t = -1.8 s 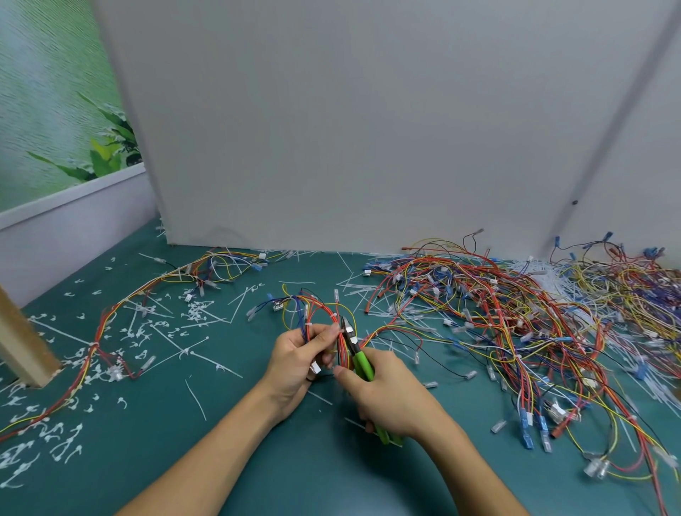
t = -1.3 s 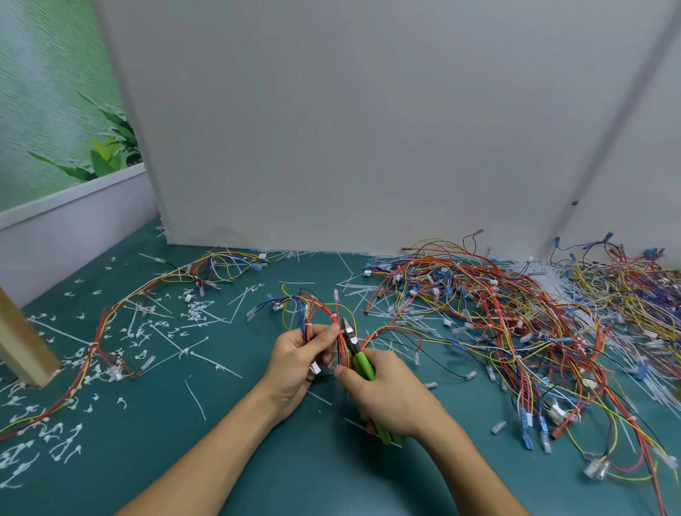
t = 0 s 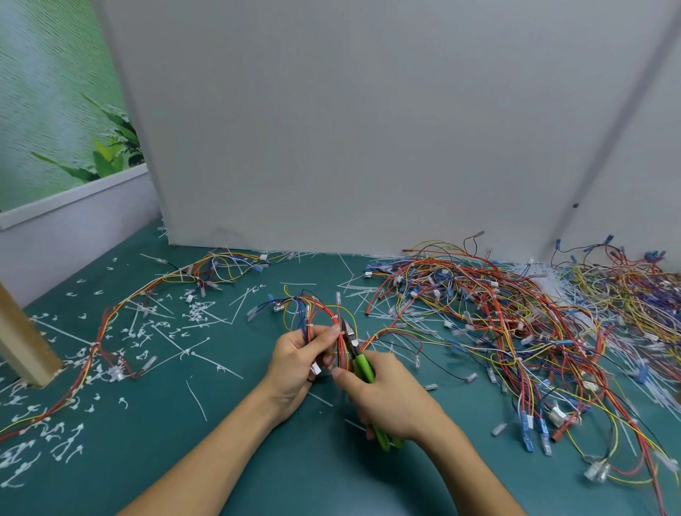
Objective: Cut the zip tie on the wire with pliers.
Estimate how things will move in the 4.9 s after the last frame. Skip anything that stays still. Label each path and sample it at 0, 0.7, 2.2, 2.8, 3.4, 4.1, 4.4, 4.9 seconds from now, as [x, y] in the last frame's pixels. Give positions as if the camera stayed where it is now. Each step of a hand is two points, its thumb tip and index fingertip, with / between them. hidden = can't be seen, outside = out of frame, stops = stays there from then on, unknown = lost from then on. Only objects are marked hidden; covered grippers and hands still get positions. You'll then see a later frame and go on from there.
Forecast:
green-handled pliers: [366, 375] [368, 374] [382, 357] [387, 360] [385, 360] [403, 348] [402, 346] [405, 339]
multicolored wire harness: [334, 318] [333, 318] [330, 318] [329, 319] [316, 332] [329, 328] [336, 327] [341, 326]
left hand: [340, 330]/[342, 345] [338, 329]/[342, 340] [331, 323]/[333, 334] [323, 316]/[334, 336] [328, 340]/[319, 344] [333, 324]/[332, 337] [337, 325]/[345, 338] [347, 329]/[354, 348]
right hand: [333, 369]/[356, 383] [336, 365]/[357, 384] [353, 346]/[358, 359] [359, 342]/[362, 339] [360, 352]/[360, 341] [373, 329]/[380, 322] [374, 337]/[383, 316] [388, 312]/[387, 313]

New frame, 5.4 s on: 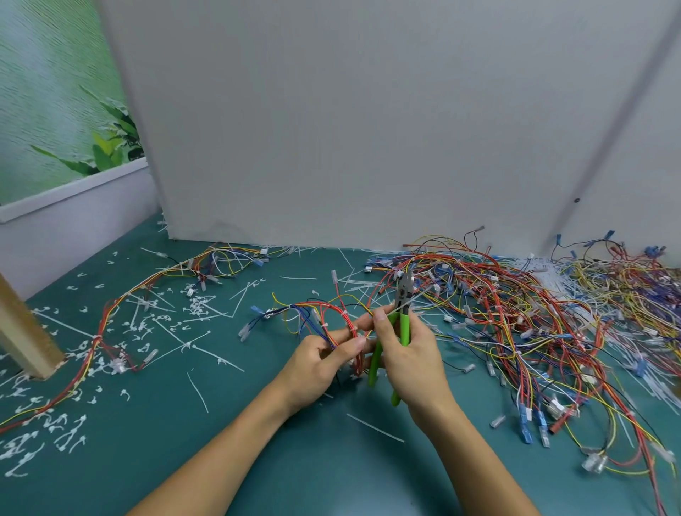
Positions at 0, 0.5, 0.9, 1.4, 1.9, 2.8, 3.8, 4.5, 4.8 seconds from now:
green-handled pliers: [396, 335] [388, 340] [389, 341] [397, 336] [441, 323] [367, 352] stops
multicolored wire harness: [345, 318] [331, 318] [331, 321] [334, 320] [324, 318] [320, 318] [322, 318] stops
left hand: [361, 339]/[380, 324] [353, 337]/[362, 325] [354, 344]/[356, 347] [356, 343]/[360, 346] [339, 325]/[341, 328] [332, 319]/[334, 324] [340, 327]/[342, 329] [346, 336]/[345, 335] [347, 335]/[345, 334]
right hand: [377, 312]/[371, 322] [361, 322]/[360, 328] [357, 330]/[366, 331] [362, 328]/[374, 322] [418, 301]/[421, 299] [364, 364]/[357, 358] [369, 358]/[361, 360] [362, 360]/[357, 367] [360, 353]/[369, 372]

